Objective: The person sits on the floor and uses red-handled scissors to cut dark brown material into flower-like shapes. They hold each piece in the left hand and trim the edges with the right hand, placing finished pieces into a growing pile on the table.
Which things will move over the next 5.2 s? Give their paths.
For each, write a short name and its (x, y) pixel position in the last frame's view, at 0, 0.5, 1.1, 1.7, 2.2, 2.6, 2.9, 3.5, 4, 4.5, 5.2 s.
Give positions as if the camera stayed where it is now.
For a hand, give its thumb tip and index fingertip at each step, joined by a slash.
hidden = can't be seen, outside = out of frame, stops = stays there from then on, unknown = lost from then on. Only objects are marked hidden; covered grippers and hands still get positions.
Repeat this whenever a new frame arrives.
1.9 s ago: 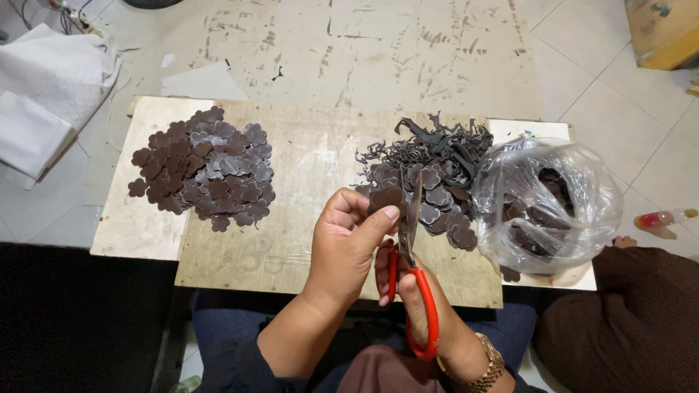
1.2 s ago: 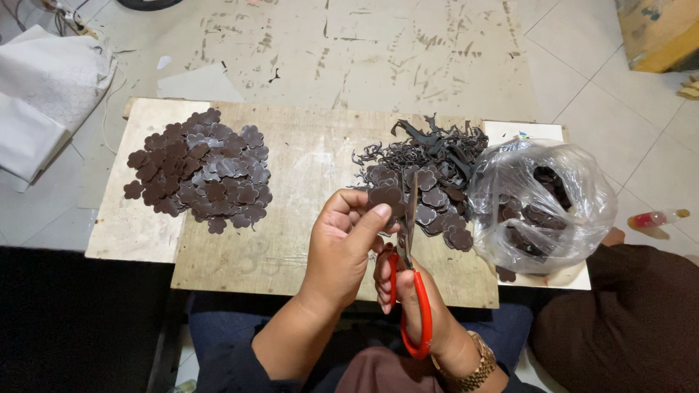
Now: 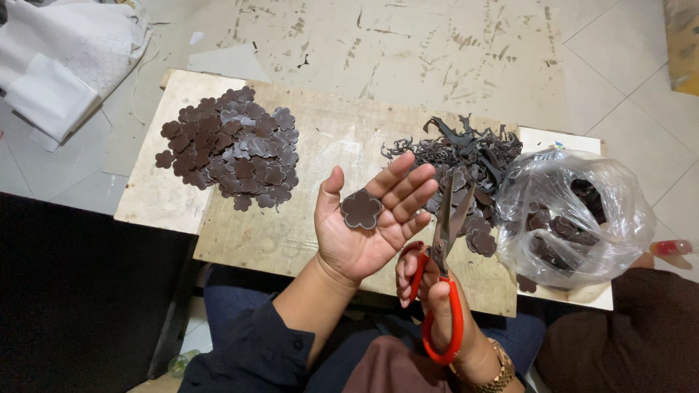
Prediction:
red-handled scissors: (439, 260) (437, 257) (482, 239) (428, 251) (414, 262) (412, 262) (413, 259) (412, 257) (412, 259) (411, 258) (406, 258)
dark brown flower-shaped piece: (360, 210) (377, 211) (416, 229) (398, 196) (403, 204) (399, 203) (401, 202) (400, 200) (394, 199) (390, 196) (383, 197)
left hand: (335, 169)/(408, 157) (362, 163)/(410, 179) (379, 194)/(411, 189) (390, 204)/(384, 198) (398, 213)/(388, 204) (400, 210)/(386, 209) (400, 207)/(386, 210) (400, 207)/(385, 217) (395, 208)/(381, 209) (390, 205)/(376, 203) (382, 206)/(372, 199)
right hand: (446, 285)/(406, 274) (433, 285)/(408, 272) (428, 238)/(440, 237) (401, 273)/(400, 252) (405, 277)/(386, 263) (412, 276)/(385, 276) (409, 274)/(385, 272) (412, 267)/(386, 273) (411, 268)/(395, 281) (411, 273)/(399, 285) (406, 270)/(397, 287)

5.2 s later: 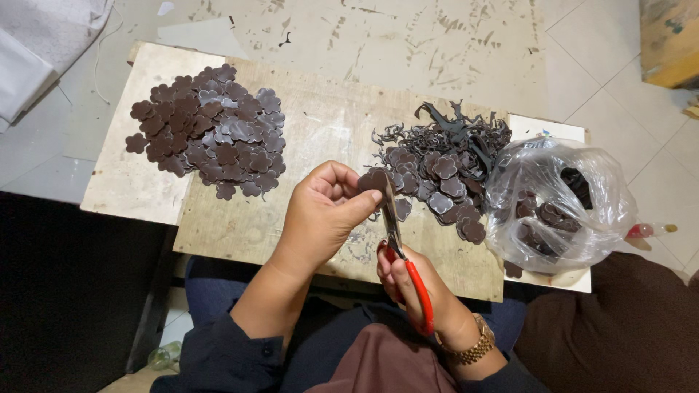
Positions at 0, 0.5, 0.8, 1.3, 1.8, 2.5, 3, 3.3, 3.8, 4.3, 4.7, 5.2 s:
dark brown flower-shaped piece: (375, 186) (378, 188) (377, 191) (382, 206) (387, 210) (392, 215) (394, 212) (391, 209) (381, 205) (375, 202) stops
left hand: (374, 194)/(363, 187) (380, 201)/(369, 192) (378, 199)/(369, 192) (384, 212)/(376, 206) (388, 212)/(388, 211) (392, 218)/(391, 222) (396, 211)/(395, 212) (394, 209)/(392, 208) (382, 201)/(383, 205) (375, 198)/(377, 199) (374, 196)/(375, 195) (381, 203)/(380, 201)
right hand: (398, 260)/(387, 276) (402, 262)/(386, 273) (400, 261)/(386, 275) (404, 274)/(375, 272) (411, 277)/(379, 274) (411, 272)/(381, 274) (410, 262)/(387, 269) (407, 259)/(390, 269) stops

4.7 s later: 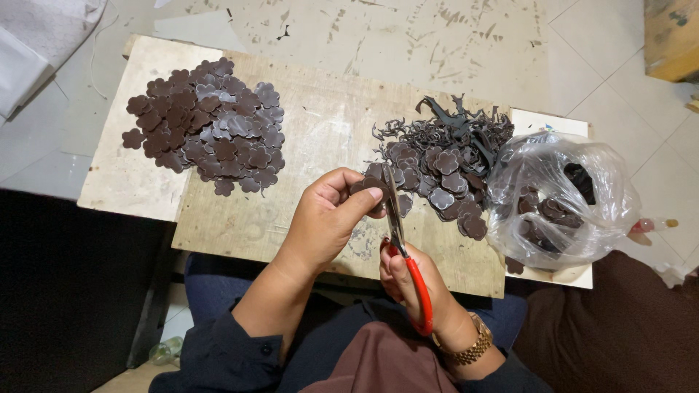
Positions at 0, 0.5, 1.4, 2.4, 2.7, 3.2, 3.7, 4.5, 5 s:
dark brown flower-shaped piece: (371, 196) (374, 195) (371, 187) (369, 192) (370, 193) (375, 199) (381, 203) (391, 208) (388, 206)
left hand: (375, 192)/(376, 191) (382, 198)/(380, 196) (375, 193)/(374, 188) (373, 197)/(369, 187) (370, 196)/(366, 186) (376, 202)/(370, 193) (380, 205)/(376, 200) (391, 209)/(387, 211) (388, 208)/(386, 209)

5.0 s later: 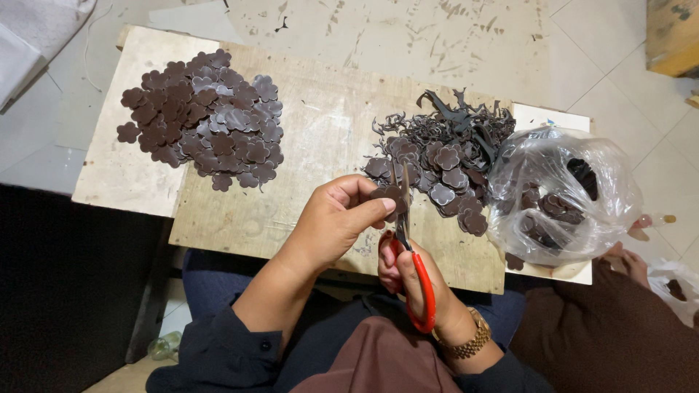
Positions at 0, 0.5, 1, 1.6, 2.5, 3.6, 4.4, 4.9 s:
dark brown flower-shaped piece: (388, 202) (380, 201) (380, 200) (385, 206) (372, 198) (368, 195) (374, 181) (374, 189)
left hand: (388, 204)/(385, 205) (379, 200)/(379, 203) (378, 200)/(376, 204) (383, 205)/(379, 212) (373, 193)/(372, 197) (373, 196)/(370, 197) (369, 193)/(368, 188) (373, 197)/(367, 199)

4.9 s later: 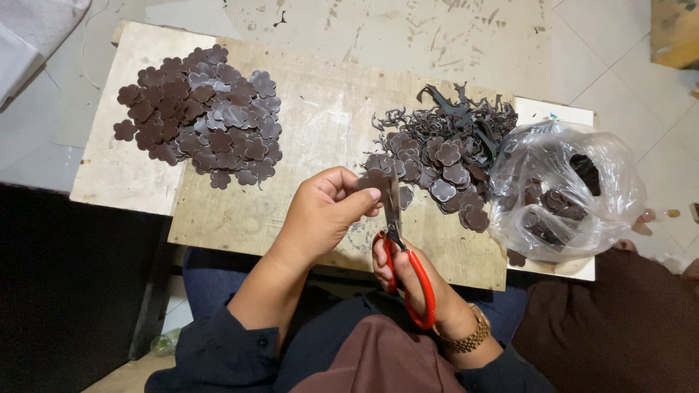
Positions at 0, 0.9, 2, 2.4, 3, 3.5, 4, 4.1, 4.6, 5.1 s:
dark brown flower-shaped piece: (375, 186) (375, 183) (377, 189) (380, 190) (380, 197) (382, 200) (382, 202) (387, 207) stops
left hand: (373, 194)/(368, 196) (373, 190)/(371, 188) (376, 197)/(374, 193) (379, 197)/(376, 193) (385, 204)/(382, 199) (385, 203)/(382, 199) (387, 206)/(384, 198) (390, 212)/(387, 211) (387, 204)/(386, 205) (392, 208)/(391, 208)
right hand: (402, 253)/(381, 266) (401, 254)/(389, 266) (400, 255)/(386, 267) (400, 258)/(381, 266) (405, 259)/(383, 269) (405, 258)/(382, 266) (402, 265)/(376, 262) (406, 267)/(377, 264) (412, 272)/(376, 270) (408, 255)/(382, 265)

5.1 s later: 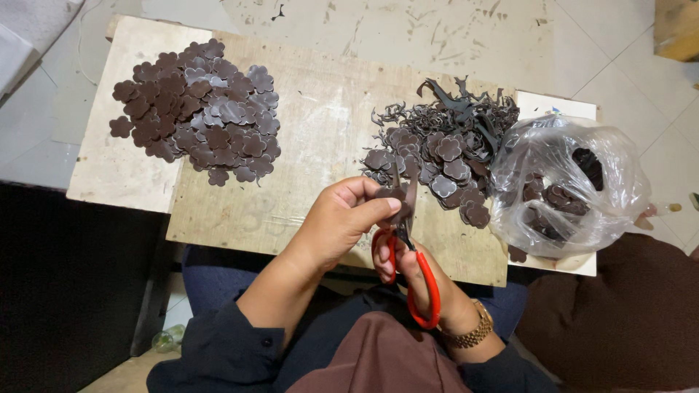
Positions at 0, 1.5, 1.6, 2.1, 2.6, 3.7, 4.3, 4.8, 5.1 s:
dark brown flower-shaped piece: (389, 203) (372, 193) (372, 195) (374, 198) (371, 197) (371, 200) (362, 190) stops
left hand: (392, 204)/(391, 205) (378, 189)/(380, 192) (376, 192)/(378, 194) (379, 193)/(380, 197) (376, 193)/(377, 195) (376, 196)/(376, 198) (369, 191)/(370, 193) stops
right hand: (408, 252)/(382, 261) (404, 242)/(392, 263) (404, 247)/(388, 263) (400, 249)/(383, 262) (401, 250)/(390, 266) (403, 252)/(391, 267) (402, 250)/(388, 264) (397, 254)/(385, 263) (391, 253)/(385, 263)

